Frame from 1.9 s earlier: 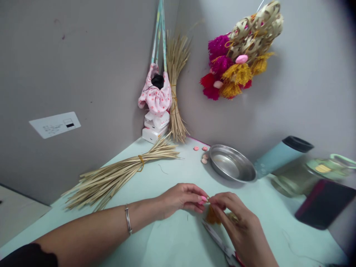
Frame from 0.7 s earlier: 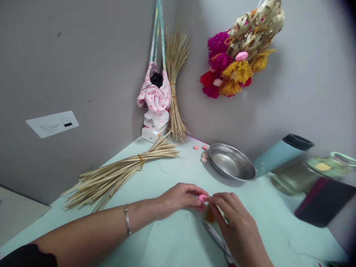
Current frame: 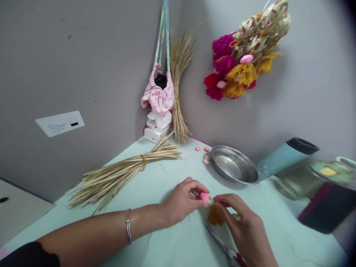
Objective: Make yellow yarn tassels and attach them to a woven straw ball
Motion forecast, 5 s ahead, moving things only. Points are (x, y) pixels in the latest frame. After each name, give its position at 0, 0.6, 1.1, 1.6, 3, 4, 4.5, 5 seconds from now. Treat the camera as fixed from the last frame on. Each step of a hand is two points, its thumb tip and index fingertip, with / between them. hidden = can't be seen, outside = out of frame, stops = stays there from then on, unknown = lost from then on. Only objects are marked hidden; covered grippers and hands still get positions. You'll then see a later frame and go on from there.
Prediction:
pink bead: (205, 197) (207, 200) (208, 198) (202, 199) (273, 238) outside outside (335, 257)
yellow yarn tassel: (216, 215) (216, 217) (216, 216) (217, 216) (247, 241) outside outside (309, 250)
woven straw ball: hidden hidden hidden (239, 225) hidden (242, 178) (258, 187) (269, 188)
left hand: (212, 207)/(209, 195) (214, 210)/(211, 196) (205, 197)/(203, 197) (203, 194)/(200, 192) (256, 233)/(259, 218) (251, 175)/(261, 176) (270, 187)/(267, 180) (291, 206)/(283, 179)
right hand: (216, 204)/(214, 204) (214, 203)/(212, 205) (216, 201)/(215, 204) (233, 195)/(232, 191) (346, 232)/(318, 214) (332, 223)/(315, 217) (340, 229)/(322, 222) (320, 220)/(308, 218)

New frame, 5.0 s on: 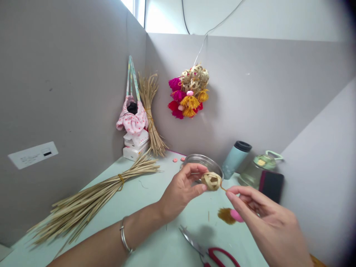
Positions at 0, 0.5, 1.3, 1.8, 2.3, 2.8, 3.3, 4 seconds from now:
pink bead: (236, 215) (211, 218) (209, 219) (207, 217) (198, 207) (206, 218) (198, 202) (204, 208)
yellow yarn tassel: (226, 216) (201, 215) (204, 227) (198, 222) (190, 208) (199, 219) (191, 207) (207, 219)
woven straw ball: (212, 181) (211, 184) (208, 189) (206, 187) (203, 183) (198, 189) (200, 185) (195, 198)
left hand: (209, 187)/(208, 172) (207, 193)/(211, 180) (206, 188)/(205, 189) (204, 192)/(205, 188) (195, 179)/(194, 183) (190, 182)/(193, 185) (184, 177)/(184, 180) (186, 174)/(186, 177)
right hand: (227, 193)/(228, 196) (219, 187)/(213, 185) (210, 188)/(206, 191) (210, 187)/(207, 188) (203, 189)/(204, 186) (200, 195)/(200, 194) (201, 191)/(201, 186) (199, 195)/(200, 194)

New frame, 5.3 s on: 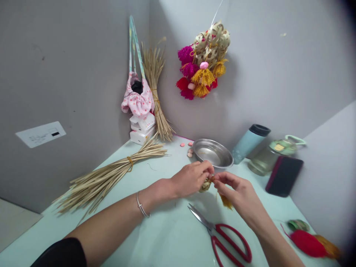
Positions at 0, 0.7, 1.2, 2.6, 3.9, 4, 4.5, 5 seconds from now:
pink bead: hidden hidden (217, 186) hidden (206, 189) (204, 188) (206, 190) (210, 192)
yellow yarn tassel: (226, 201) (222, 200) (212, 198) (190, 199) (201, 196) (199, 193) (198, 197) (203, 194)
woven straw ball: (205, 184) (211, 190) (206, 188) (197, 185) (203, 178) (202, 176) (199, 174) (202, 175)
left hand: (209, 174)/(214, 176) (216, 177)/(213, 165) (212, 171)/(212, 163) (214, 188)/(206, 180) (211, 180)/(216, 179) (211, 181)/(214, 179) (215, 184)/(206, 179) (216, 185)/(215, 186)
right hand: (213, 178)/(213, 181) (216, 176)/(213, 178) (216, 175)/(215, 174) (220, 174)/(220, 174) (209, 177)/(209, 186) (209, 178)/(208, 185) (210, 185)/(209, 187) (214, 183)/(213, 192)

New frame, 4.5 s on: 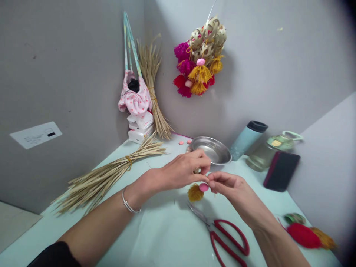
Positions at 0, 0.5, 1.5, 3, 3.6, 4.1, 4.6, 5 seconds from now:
pink bead: (204, 187) (207, 189) (209, 188) (211, 187) (209, 188) (207, 186) (220, 183) (201, 192)
yellow yarn tassel: (195, 194) (201, 191) (204, 193) (207, 193) (201, 193) (194, 188) (219, 196) (207, 196)
woven straw ball: (196, 171) (199, 172) (202, 175) (203, 173) (204, 173) (202, 173) (203, 183) (202, 168)
left hand: (212, 180)/(204, 176) (213, 181)/(212, 182) (214, 178)/(216, 182) (213, 179)/(214, 183) (215, 175)/(215, 178) (207, 160)/(208, 166) (210, 175)/(208, 170) (207, 178)/(212, 160)
right hand: (207, 181)/(206, 183) (211, 179)/(210, 188) (213, 178)/(212, 184) (214, 175)/(214, 183) (212, 175)/(212, 183) (210, 180)/(211, 186) (219, 173)/(220, 178) (227, 166)/(220, 167)

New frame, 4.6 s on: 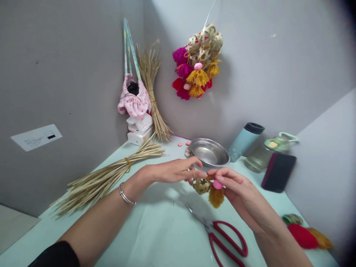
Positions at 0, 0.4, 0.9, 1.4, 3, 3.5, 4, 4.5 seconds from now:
pink bead: (218, 184) (199, 193) (205, 195) (202, 198) (185, 186) (179, 181) hidden hidden
yellow yarn tassel: (216, 197) (206, 197) (212, 209) (204, 212) (183, 194) (178, 192) (176, 189) hidden
woven straw ball: (201, 185) (200, 169) (210, 171) (205, 176) (193, 170) (188, 173) (190, 191) (191, 200)
small ball of yellow yarn: (321, 240) (321, 240) (321, 240) (321, 240) (321, 240) (257, 205) (215, 182) (212, 180)
left hand: (208, 177)/(206, 172) (205, 179)/(209, 162) (209, 167)/(211, 160) (206, 168)/(202, 166) (193, 162)/(192, 164) (190, 166)/(193, 167) (196, 188)/(198, 188) (212, 189)/(212, 176)
right hand: (217, 174)/(218, 179) (224, 167)/(218, 169) (213, 176)/(208, 165) (208, 181)/(205, 167) unknown

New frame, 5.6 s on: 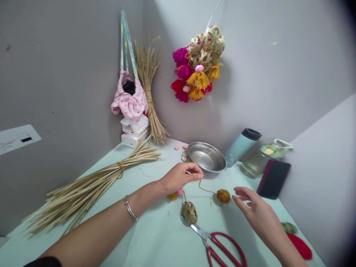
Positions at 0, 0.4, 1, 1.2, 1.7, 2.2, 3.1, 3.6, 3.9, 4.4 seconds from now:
pink bead: (180, 192) (180, 192) (180, 192) (180, 192) (180, 192) (180, 192) (180, 192) (185, 195) (189, 198) (199, 210)
yellow yarn tassel: (172, 196) (172, 196) (172, 196) (172, 196) (172, 196) (172, 196) (172, 196) (180, 204) (186, 210) (201, 228)
woven straw ball: (189, 213) (189, 213) (189, 213) (189, 213) (189, 213) (189, 213) (189, 213) (195, 189) (199, 176) (203, 175)
red-handled scissors: (209, 239) (214, 230) (222, 216) (225, 212) (224, 214) (212, 223) stops
short strand of yellow yarn: hidden hidden hidden hidden (206, 195) (198, 192) (190, 184) (217, 183) (223, 181) (214, 191)
left hand: (204, 176)/(203, 178) (202, 171)/(199, 173) (209, 170)/(203, 174) (215, 176)/(208, 179) (219, 175)/(213, 180) (210, 188)/(209, 190) (205, 174)/(203, 175) unknown

